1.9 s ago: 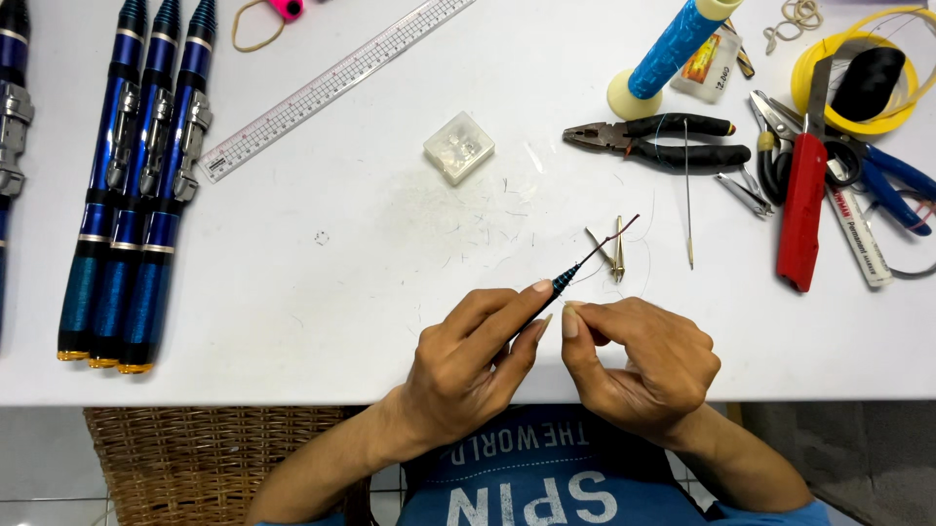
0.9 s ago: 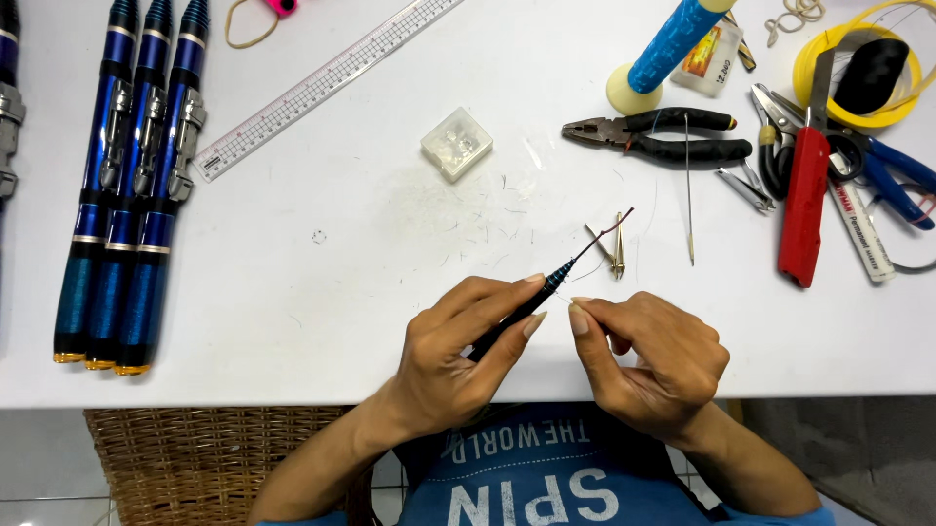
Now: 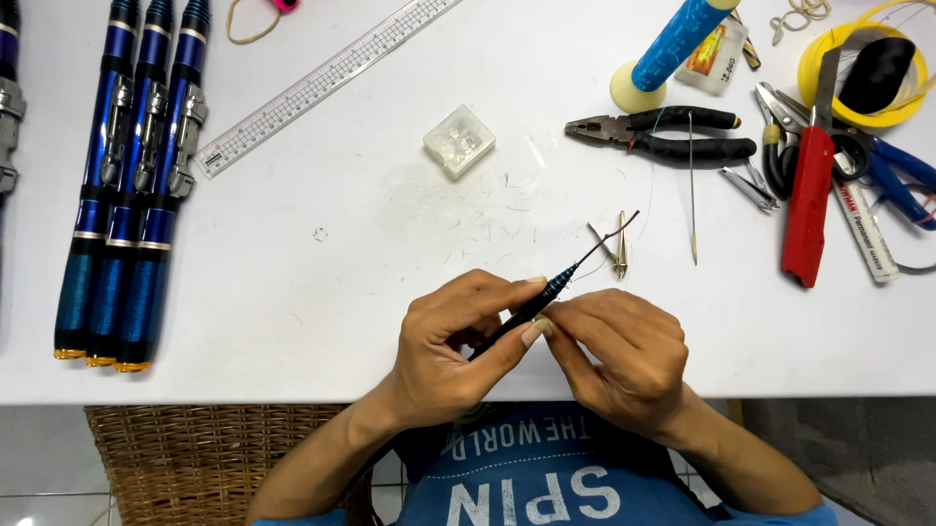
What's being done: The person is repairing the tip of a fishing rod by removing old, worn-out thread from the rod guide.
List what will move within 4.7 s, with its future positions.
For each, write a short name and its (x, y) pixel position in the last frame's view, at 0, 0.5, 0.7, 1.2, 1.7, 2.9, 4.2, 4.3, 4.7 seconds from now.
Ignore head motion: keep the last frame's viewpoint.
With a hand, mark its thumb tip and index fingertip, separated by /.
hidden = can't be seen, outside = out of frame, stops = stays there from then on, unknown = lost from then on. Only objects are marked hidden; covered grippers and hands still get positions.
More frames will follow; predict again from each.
dark fishing rod with thin red tip: (532, 305) (529, 301) (526, 301) (481, 298) stops
long metal needle: (692, 190) (692, 190) (692, 190) (692, 190) (655, 143) (503, 154) (569, 334) stops
left hand: (540, 331)/(538, 282) (537, 321)/(537, 278) (532, 319)/(535, 277) (493, 316)/(488, 275) stops
right hand: (548, 317)/(547, 317) (533, 323)/(536, 322) (538, 321)/(540, 314) (688, 210)/(720, 204) (689, 168)/(699, 174) (534, 154)/(543, 163) (619, 358)/(629, 354) stops

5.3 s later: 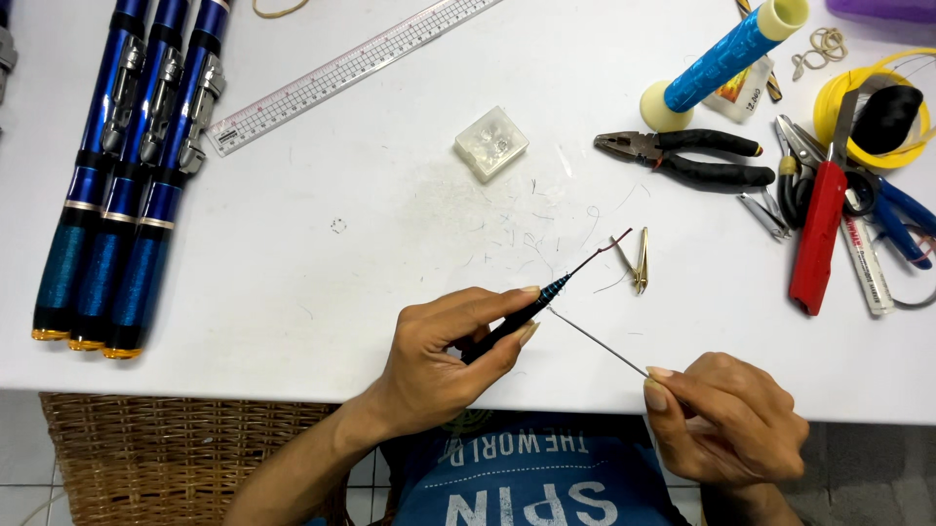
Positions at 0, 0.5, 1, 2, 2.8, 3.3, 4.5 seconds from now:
dark fishing rod with thin red tip: (524, 314) (524, 315) (524, 312) (613, 259) (601, 262) (606, 267) (614, 278)
long metal needle: (611, 352) (611, 351) (816, 229) (738, 189) stops
left hand: (528, 332)/(533, 291) (529, 332)/(533, 292) (527, 332)/(535, 291) (617, 282)/(628, 224) (603, 286)/(613, 234) (608, 295)/(617, 242) (617, 301)/(630, 253)
right hand: (654, 381)/(666, 374) (653, 376)/(664, 370) (823, 243)/(821, 259) (680, 212)/(711, 207) (621, 259)/(644, 250) (672, 253)/(659, 201) (679, 239)/(672, 253)

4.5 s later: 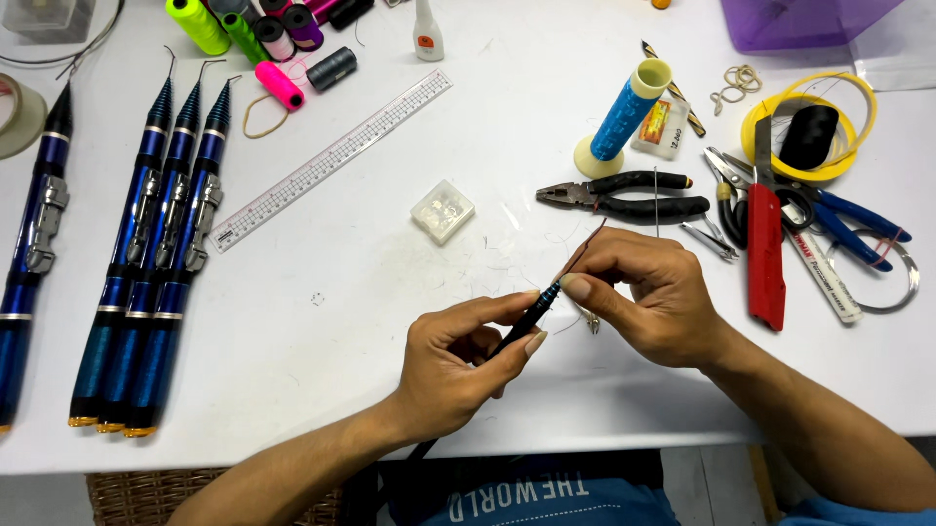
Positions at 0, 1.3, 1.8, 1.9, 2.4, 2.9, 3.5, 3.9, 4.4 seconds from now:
dark fishing rod with thin red tip: (526, 321) (515, 318) (511, 320) (512, 319) (512, 318) (510, 318) (500, 325) stops
gold-toned nail clipper: (591, 319) (592, 294) (599, 260) (608, 254) (649, 240) (654, 240) (531, 294) (525, 299) (525, 300)
left hand: (532, 342)/(536, 298) (521, 339)/(511, 287) (521, 338)/(502, 277) (522, 342)/(506, 276) (518, 337)/(524, 294) (517, 337)/(520, 291) (513, 340)/(512, 290) stops
right hand: (568, 282)/(572, 293) (585, 298)/(604, 298) (593, 282)/(607, 282) (602, 274)/(612, 274) (652, 253)/(680, 185) (671, 263)/(696, 184) (545, 329)/(527, 256) (539, 330)/(523, 268) (537, 335)/(521, 274)

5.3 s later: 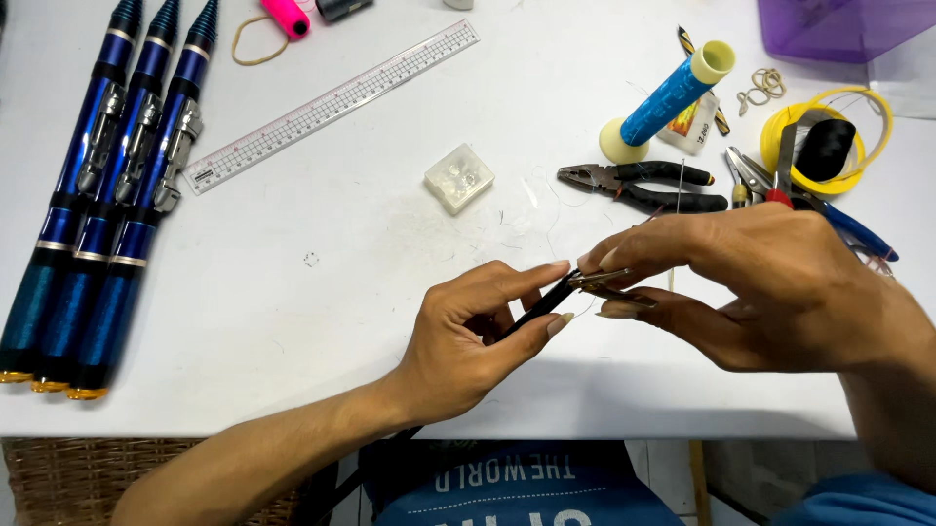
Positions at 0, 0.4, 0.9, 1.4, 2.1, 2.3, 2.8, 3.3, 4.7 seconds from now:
dark fishing rod with thin red tip: (543, 307) (552, 304) (568, 300) (563, 302) (567, 304) (567, 300) (555, 304) (557, 303) (545, 299)
gold-toned nail clipper: (605, 285) (644, 297) (629, 309) stops
left hand: (559, 325)/(561, 261) (562, 323)/(550, 245) (569, 320)/(565, 268) (571, 327)/(576, 277) (570, 326)/(571, 271) (568, 321)/(567, 269) (565, 330)/(546, 314) (561, 324)/(548, 316) (569, 328)/(537, 307)
right hand: (612, 311)/(614, 257) (633, 338)/(644, 304) (638, 272)/(653, 284) (632, 315)/(614, 296) (646, 331)/(641, 324) (649, 329)/(642, 325) (657, 330)/(647, 333) (653, 327)/(644, 334) (672, 347)/(661, 358)

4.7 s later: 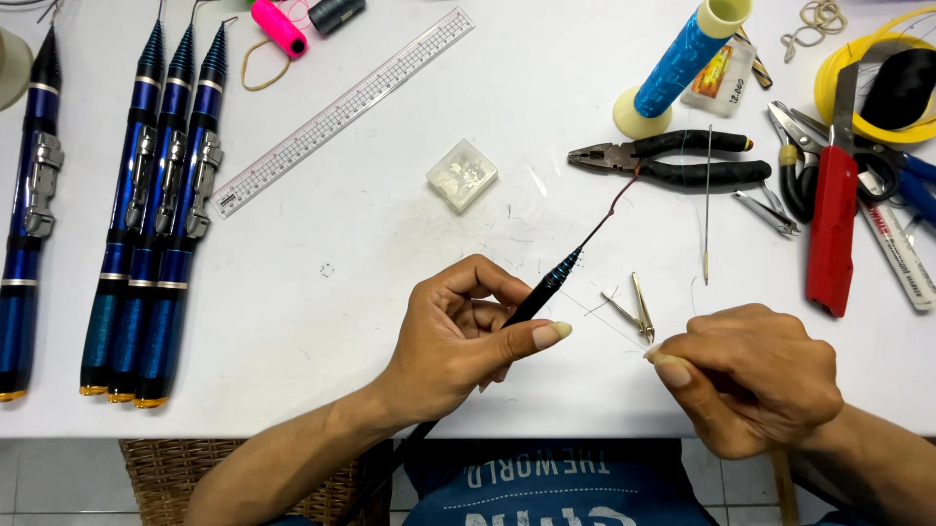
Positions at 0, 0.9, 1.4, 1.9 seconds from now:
dark fishing rod with thin red tip: (529, 305) (546, 311) stops
left hand: (555, 335)/(522, 313) (545, 328)/(546, 332) (553, 338)/(538, 331) (548, 335)/(554, 328)
right hand: (670, 352)/(663, 362) (661, 342)/(655, 346) (657, 341)/(653, 347) (649, 338)/(647, 342)

